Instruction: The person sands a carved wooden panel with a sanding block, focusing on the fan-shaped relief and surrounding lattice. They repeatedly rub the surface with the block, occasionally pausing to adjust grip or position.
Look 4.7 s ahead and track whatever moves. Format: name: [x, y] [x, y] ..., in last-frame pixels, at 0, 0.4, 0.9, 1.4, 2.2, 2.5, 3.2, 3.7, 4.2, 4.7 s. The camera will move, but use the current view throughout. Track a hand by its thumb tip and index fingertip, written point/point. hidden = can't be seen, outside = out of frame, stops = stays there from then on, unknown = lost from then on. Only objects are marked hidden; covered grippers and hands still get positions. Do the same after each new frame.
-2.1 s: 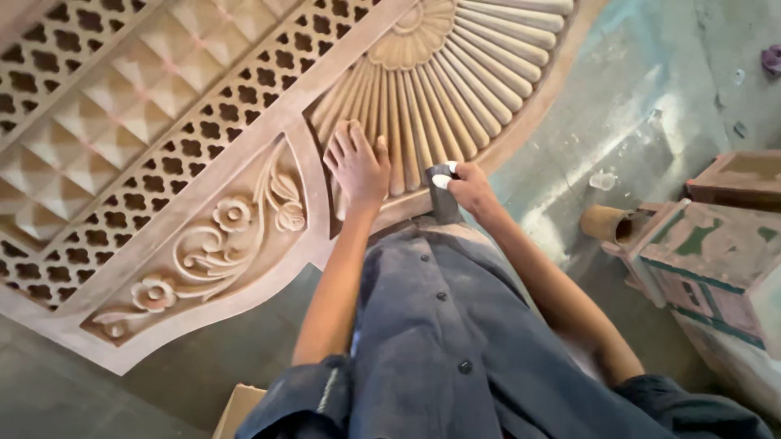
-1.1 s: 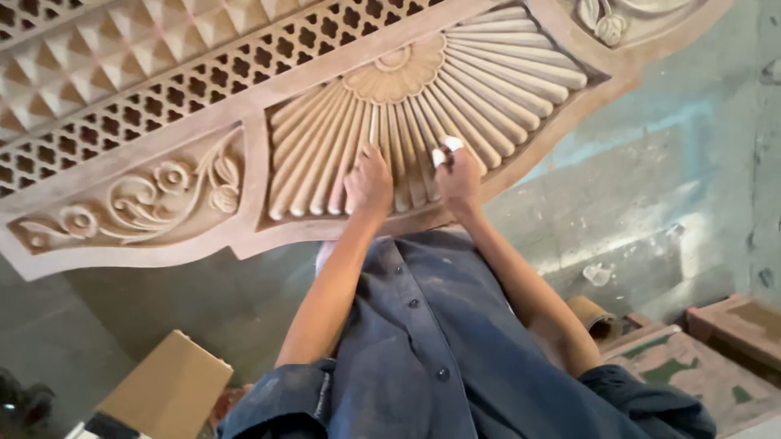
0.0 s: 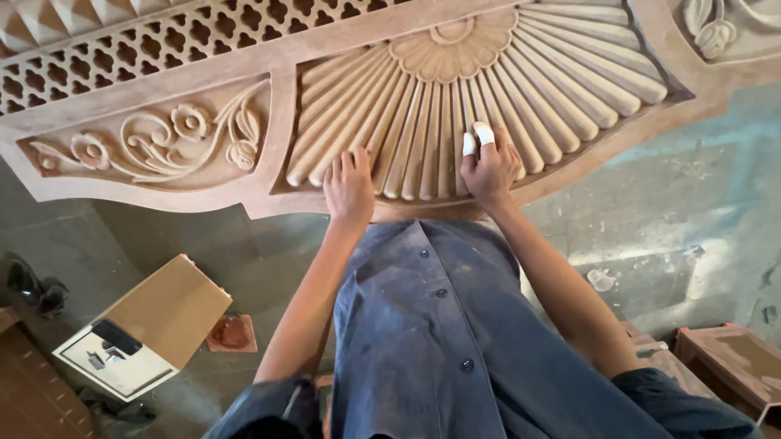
left hand: [365, 160]/[359, 150] [366, 151]/[364, 129] [367, 140]/[365, 125] [373, 125]/[371, 106] [345, 173]/[340, 169] [347, 191]/[341, 188] [378, 131]/[375, 102] [387, 109]/[384, 79] [358, 196]/[351, 188] unknown
right hand: [468, 138]/[476, 126] [465, 138]/[473, 122] [464, 138]/[471, 122] [459, 138]/[468, 121] [459, 134]/[467, 122] [459, 137]/[466, 124] [457, 139]/[466, 125] [457, 142]/[467, 122] [461, 141]/[469, 124] [454, 148]/[462, 130]

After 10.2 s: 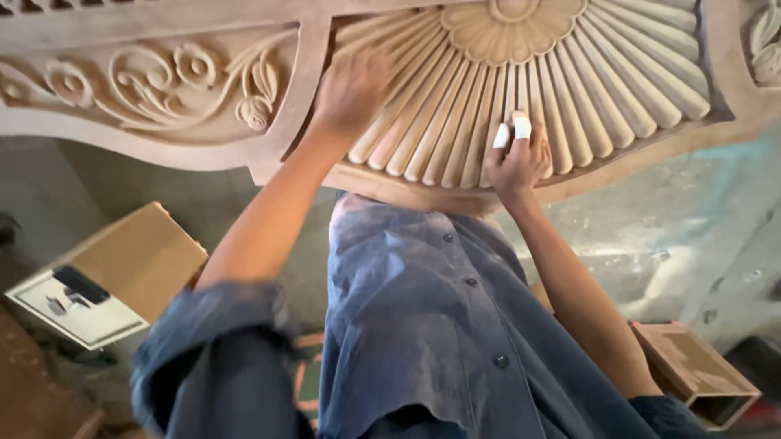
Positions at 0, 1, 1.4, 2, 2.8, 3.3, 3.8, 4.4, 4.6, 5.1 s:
left hand: [383, 77]/[385, 50] [324, 121]/[327, 99] [349, 105]/[353, 86] [325, 132]/[328, 114] [285, 154]/[287, 143] [392, 63]/[405, 31] unknown

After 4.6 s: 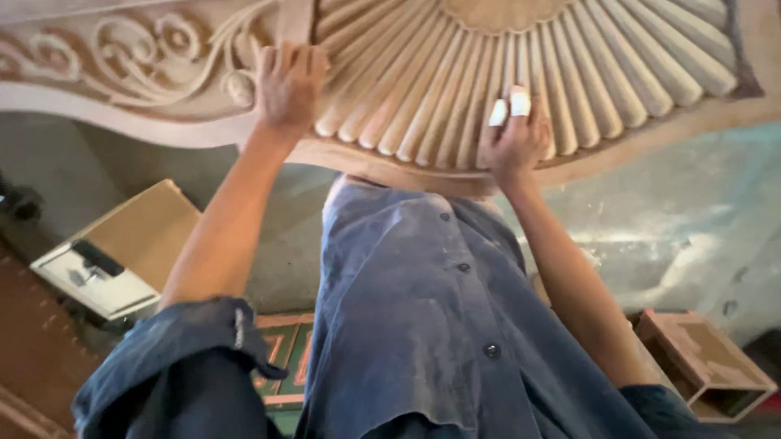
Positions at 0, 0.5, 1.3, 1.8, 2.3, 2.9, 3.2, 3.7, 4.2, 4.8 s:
left hand: [336, 59]/[332, 45] [300, 93]/[306, 74] [295, 96]/[297, 78] [364, 37]/[369, 15] [385, 20]/[384, 4] [397, 9]/outside [441, 21]/[449, 6] [440, 28]/[451, 4] [418, 28]/[433, 8] [408, 24]/[425, 1]
right hand: [499, 107]/[515, 89] [500, 104]/[514, 88] [500, 106]/[516, 86] [500, 106]/[515, 87] [498, 104]/[514, 84] [510, 113]/[530, 91] [524, 90]/[566, 66] [524, 80]/[578, 58] [525, 78]/[574, 58] [524, 74]/[578, 52]

